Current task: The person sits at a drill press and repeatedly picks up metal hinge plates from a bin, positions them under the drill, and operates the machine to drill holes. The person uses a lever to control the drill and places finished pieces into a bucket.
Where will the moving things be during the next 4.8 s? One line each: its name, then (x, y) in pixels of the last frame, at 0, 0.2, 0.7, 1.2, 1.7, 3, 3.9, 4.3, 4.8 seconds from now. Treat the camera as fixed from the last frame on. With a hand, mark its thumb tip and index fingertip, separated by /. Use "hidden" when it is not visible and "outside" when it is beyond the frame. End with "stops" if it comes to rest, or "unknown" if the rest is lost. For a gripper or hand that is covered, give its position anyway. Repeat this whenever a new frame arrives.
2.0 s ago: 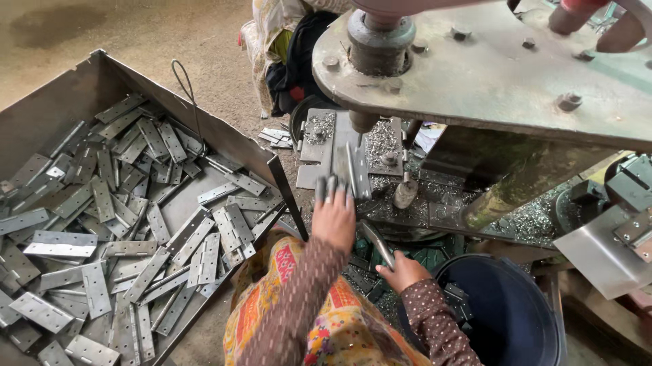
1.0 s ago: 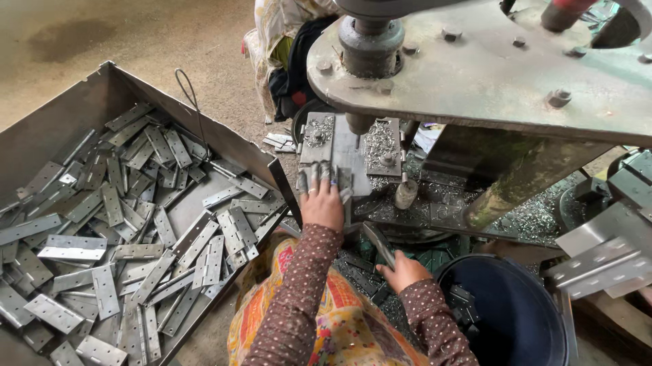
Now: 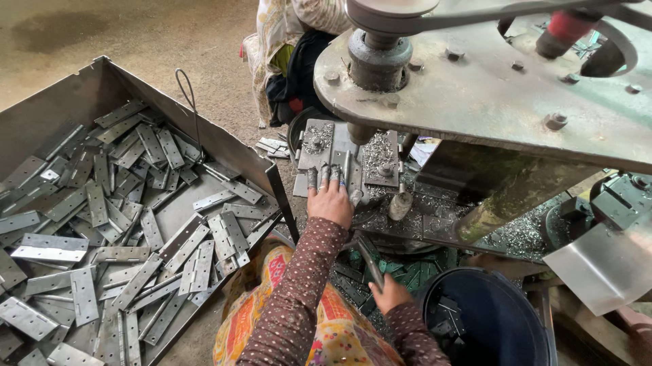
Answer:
metal drill press lever: (370, 263) (371, 260) (367, 264) (374, 256) (375, 260) (373, 257) (377, 250) (379, 252) (375, 255)
steel hinge: (344, 174) (345, 172) (345, 172) (344, 160) (346, 159) (345, 142) stops
steel hinge: (198, 267) (198, 267) (198, 267) (198, 267) (198, 267) (198, 267) (198, 257) (199, 245) (339, 192)
left hand: (348, 199)/(340, 193) (345, 196)/(340, 191) (342, 198)/(340, 195) (340, 187)/(339, 183) (343, 186)/(341, 182) (344, 172)/(341, 174) (205, 268)/(198, 259) (205, 253)/(193, 244) (343, 215)/(335, 205)
right hand: (371, 281)/(385, 280) (371, 280)/(385, 278) (370, 277)/(383, 276) (375, 278)/(386, 278) (376, 282)/(390, 279) (374, 279)/(388, 278) (374, 272)/(388, 273) stops

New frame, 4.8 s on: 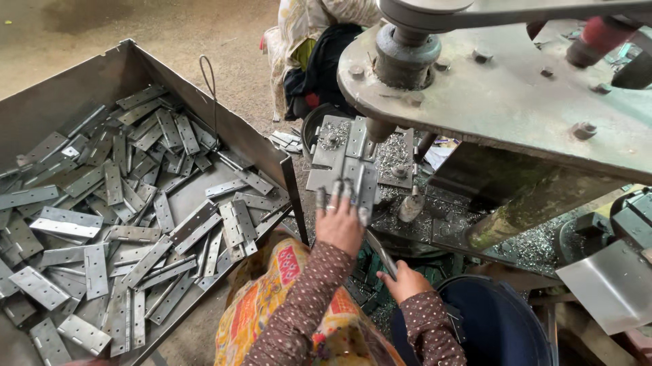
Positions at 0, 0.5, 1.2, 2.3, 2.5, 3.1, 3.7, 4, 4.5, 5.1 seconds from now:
metal drill press lever: (382, 254) (370, 266) (378, 265) (382, 258) (379, 264) (383, 254) (382, 256) (381, 253) (376, 268) (377, 264)
steel hinge: (354, 186) (358, 171) (362, 158) (361, 138) (362, 137) (365, 198) (349, 170) (362, 177) (362, 173) (361, 159)
left hand: (354, 211)/(347, 200) (355, 194)/(351, 188) (358, 185)/(355, 181) (358, 169)/(356, 170) (359, 166)/(356, 168) (354, 223)/(357, 206) (352, 186)/(345, 169) (361, 198)/(352, 194) (357, 198)/(353, 194) (358, 191)/(353, 184)

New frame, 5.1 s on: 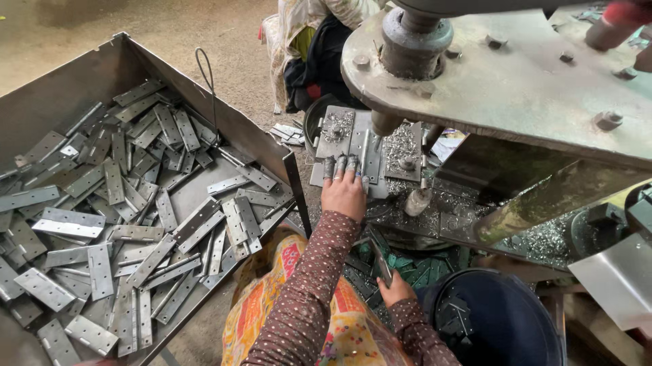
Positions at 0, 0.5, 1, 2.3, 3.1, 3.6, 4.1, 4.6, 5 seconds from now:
metal drill press lever: (380, 260) (384, 260) (378, 260) (389, 247) (387, 254) (387, 257) (378, 264) (384, 261) (382, 261)
steel hinge: (365, 156) (370, 141) (366, 129) (370, 128) (370, 128) (370, 128) hidden hidden hidden
steel hinge: (240, 220) (240, 220) (240, 220) (224, 182) (364, 170) (365, 172) (364, 162) (369, 143) (368, 145)
left hand: (361, 188)/(357, 181) (365, 178)/(362, 178) (362, 162)/(359, 161) (223, 193)/(201, 184) (365, 186)/(360, 180) (363, 194)/(357, 186) (360, 185)/(356, 181) (366, 176)/(362, 172) (362, 175)/(359, 170)

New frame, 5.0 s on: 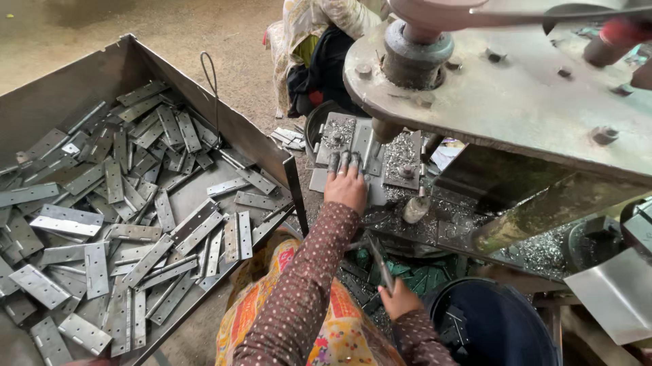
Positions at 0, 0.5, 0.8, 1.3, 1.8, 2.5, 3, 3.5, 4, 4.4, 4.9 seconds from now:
steel hinge: (367, 149) (369, 142) (368, 165) (365, 173) (365, 184) (365, 166) (365, 159) (366, 156) (368, 143) (369, 147) (365, 135)
left hand: (361, 178)/(357, 174) (363, 170)/(360, 168) (369, 199)/(363, 192) (377, 184)/(369, 182) (367, 198)/(356, 189) (359, 190)/(356, 185) (363, 182)/(358, 179) (358, 183)/(354, 180) (365, 175)/(361, 173) (364, 180)/(359, 175) (357, 180)/(355, 173)

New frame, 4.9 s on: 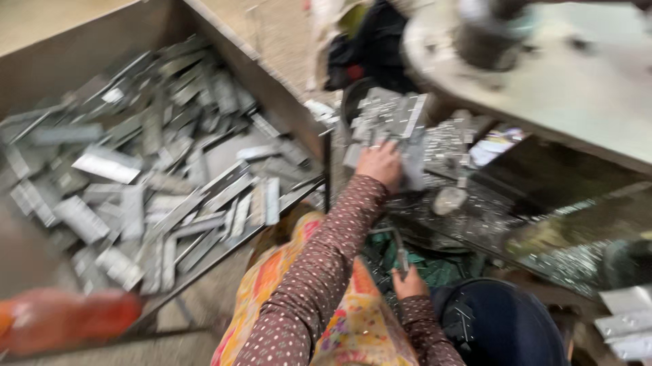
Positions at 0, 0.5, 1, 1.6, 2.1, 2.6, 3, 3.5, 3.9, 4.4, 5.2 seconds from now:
metal drill press lever: (400, 254) (415, 241) (416, 242) (401, 255) (404, 251) (406, 255) (404, 251) (398, 256) (410, 248) (404, 255) (416, 247)
tarnished steel hinge: (265, 201) (270, 191) (382, 188) (406, 161) (404, 160) (408, 158) (413, 142) (412, 129) (418, 125) (415, 126) (394, 154)
left hand: (396, 164)/(395, 156) (273, 209)/(274, 203) (390, 204)/(389, 196) (398, 187)/(395, 177) (394, 187)/(393, 179) (397, 181)/(393, 174) (400, 173)/(396, 169) (405, 166)/(401, 159) (401, 160)/(399, 156) (401, 159)/(398, 157) (433, 162)/(428, 161)
right hand: (394, 268)/(408, 267) (408, 258)/(425, 262) (410, 258)/(430, 266) (399, 271)/(413, 272) (401, 271)/(413, 272) (403, 273)/(418, 274) (398, 268)/(409, 267) (397, 271)/(409, 272) (405, 275)/(417, 279) (400, 273)/(413, 278) (409, 269)/(424, 273)

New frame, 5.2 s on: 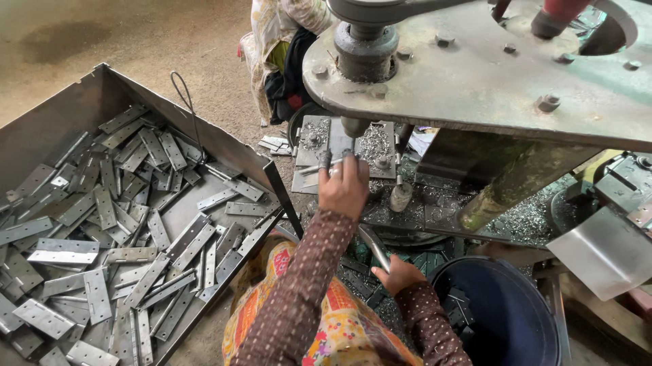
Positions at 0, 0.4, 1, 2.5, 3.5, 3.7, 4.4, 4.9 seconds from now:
tarnished steel hinge: (324, 170) (327, 171) (341, 167) (341, 139) (336, 132) stops
steel hinge: (187, 235) (187, 235) (187, 235) (187, 235) (183, 229) (183, 230) (323, 181) (334, 175)
left hand: (356, 167)/(352, 167) (326, 189)/(312, 185) (341, 202)/(333, 191) (339, 171)/(336, 168) (190, 248)/(182, 237) (183, 244)/(185, 238) (333, 199)/(321, 185) (340, 195)/(334, 191)

